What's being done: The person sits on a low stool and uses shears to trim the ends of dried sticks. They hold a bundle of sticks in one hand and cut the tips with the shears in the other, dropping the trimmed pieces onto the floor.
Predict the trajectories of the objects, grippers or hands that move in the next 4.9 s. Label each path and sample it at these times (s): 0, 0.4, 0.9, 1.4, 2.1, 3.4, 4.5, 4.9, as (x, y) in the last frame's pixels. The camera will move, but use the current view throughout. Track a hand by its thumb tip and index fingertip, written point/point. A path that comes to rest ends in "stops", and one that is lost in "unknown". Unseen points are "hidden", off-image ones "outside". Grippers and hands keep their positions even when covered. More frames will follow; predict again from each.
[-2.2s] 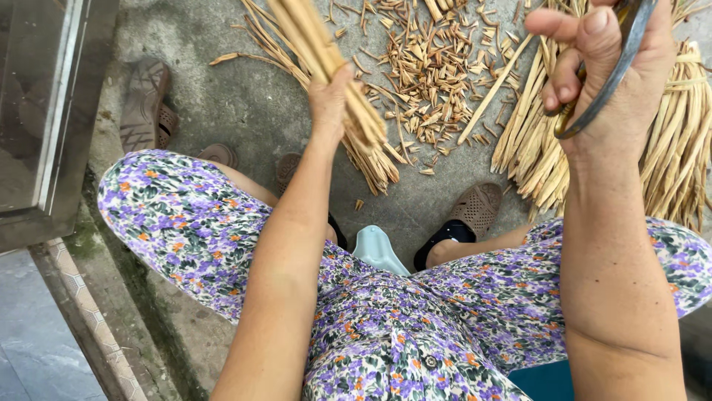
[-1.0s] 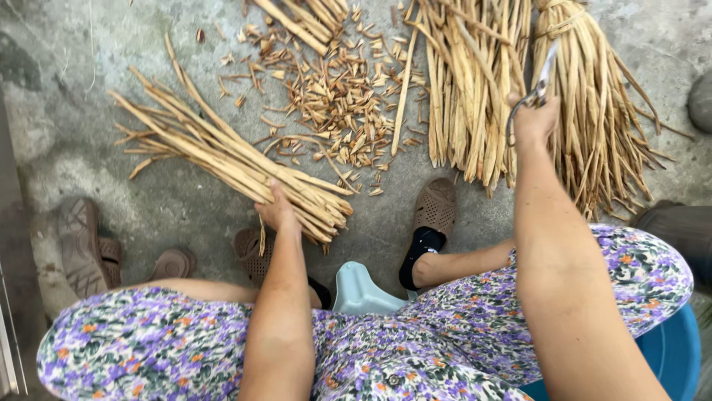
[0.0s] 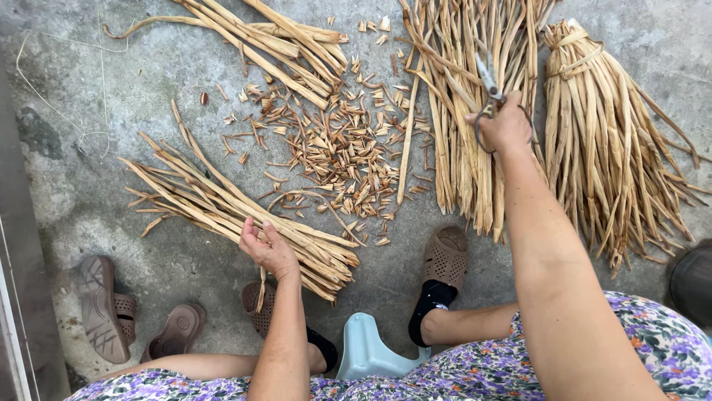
metal shears: (491, 96) (518, 95) (606, 72) (654, 61) (479, 187) (446, 151) (400, 155) (366, 183)
bundle of dried sticks: hidden (509, 113) (568, 111) (578, 129) (440, 138) (340, 142) (349, 157) (340, 200)
left hand: (263, 217)/(245, 212) (265, 213)/(249, 206) (300, 192)/(288, 180) (394, 174)/(389, 127) (436, 196)/(432, 174) (382, 153)/(382, 136) unknown
right hand: (459, 114)/(502, 100) (490, 110)/(518, 96) (560, 74)/(602, 57) (593, 47)/(625, 2) (417, 223)/(458, 89) (411, 172)/(420, 142) (367, 210)/(374, 127) (327, 228)/(329, 180)

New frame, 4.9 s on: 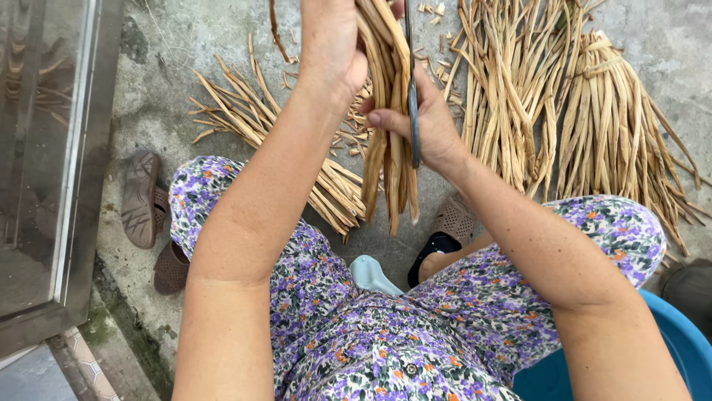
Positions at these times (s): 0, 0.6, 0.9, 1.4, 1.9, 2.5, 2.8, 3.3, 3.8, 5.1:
metal shears: (412, 84) (398, 134) (454, 73) (438, 62) (443, 62) (453, 72) (437, 81) (414, 124) (412, 101) (480, 51)
bundle of dried sticks: (387, 95) (320, 69) (287, 86) (303, 104) (309, 106) (303, 107) (304, 123) (298, 116) (299, 115) (308, 109)
left hand: outside (322, 23)/(346, 31) (289, 59)/(324, 65) (312, 101)/(340, 115) (320, 110)/(336, 126) (317, 103)/(317, 119) (336, 116)/(330, 110) (328, 102)/(316, 77) (326, 112)/(322, 60) (329, 114)/(326, 74)
right hand: (371, 118)/(381, 80) (382, 158)/(383, 120) (425, 109)/(431, 61) (416, 103)/(427, 48) (420, 105)/(435, 54) (425, 114)/(442, 72) (417, 118)/(432, 83) (406, 160)/(408, 129) (398, 138)/(415, 104) (444, 92)/(452, 79)

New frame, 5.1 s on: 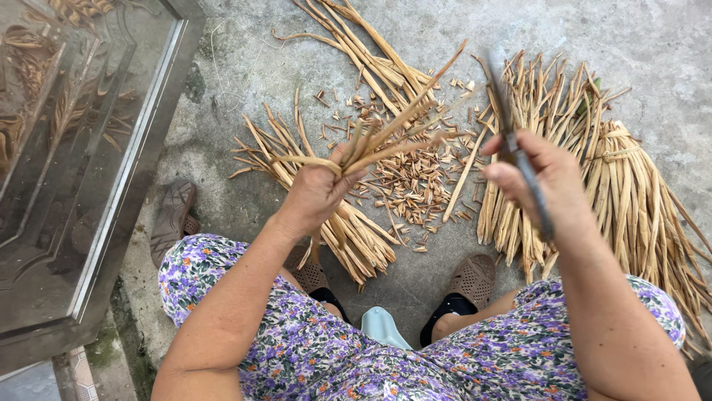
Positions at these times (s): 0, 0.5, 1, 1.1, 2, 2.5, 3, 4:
metal shears: (512, 143) (465, 172) (493, 155) (482, 162) (435, 234) (445, 151) (451, 143) hidden
bundle of dried sticks: (345, 169) (339, 176) (323, 169) (319, 167) (339, 221) (341, 213) (340, 173) (438, 175)
left hand: (364, 175)/(366, 141) (357, 181)/(363, 163) (341, 166)/(351, 157) (339, 165)/(348, 159) (328, 220)/(382, 242) (331, 206)/(380, 227) (341, 146)/(384, 151) (454, 219)/(434, 176)
right hand: (476, 173)/(483, 161) (446, 200)/(455, 181) (463, 182)/(470, 169) (458, 186)/(463, 172) (420, 245)/(386, 220) (430, 187)/(424, 157) (427, 176)/(427, 150) unknown

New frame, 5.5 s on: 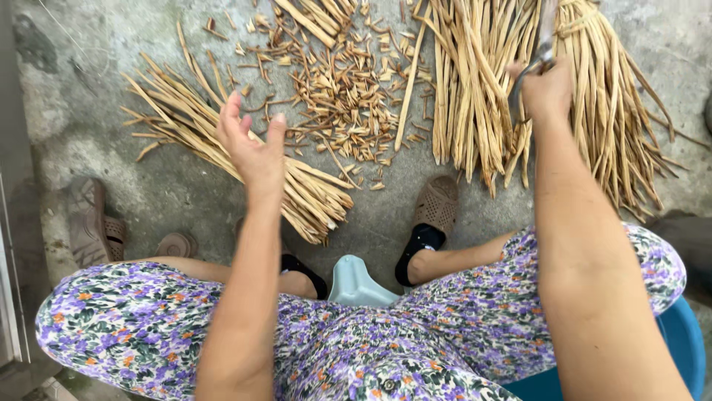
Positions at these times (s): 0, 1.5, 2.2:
metal shears: (542, 58) (456, 46) (379, 55)
bundle of dried sticks: (521, 78) (431, 88) (270, 77)
left hand: (280, 116)/(230, 93) (377, 88)/(374, 63) outside/(219, 3)
right hand: (508, 58)/(536, 61) (429, 88)/(424, 53) (361, 83)/(358, 58)

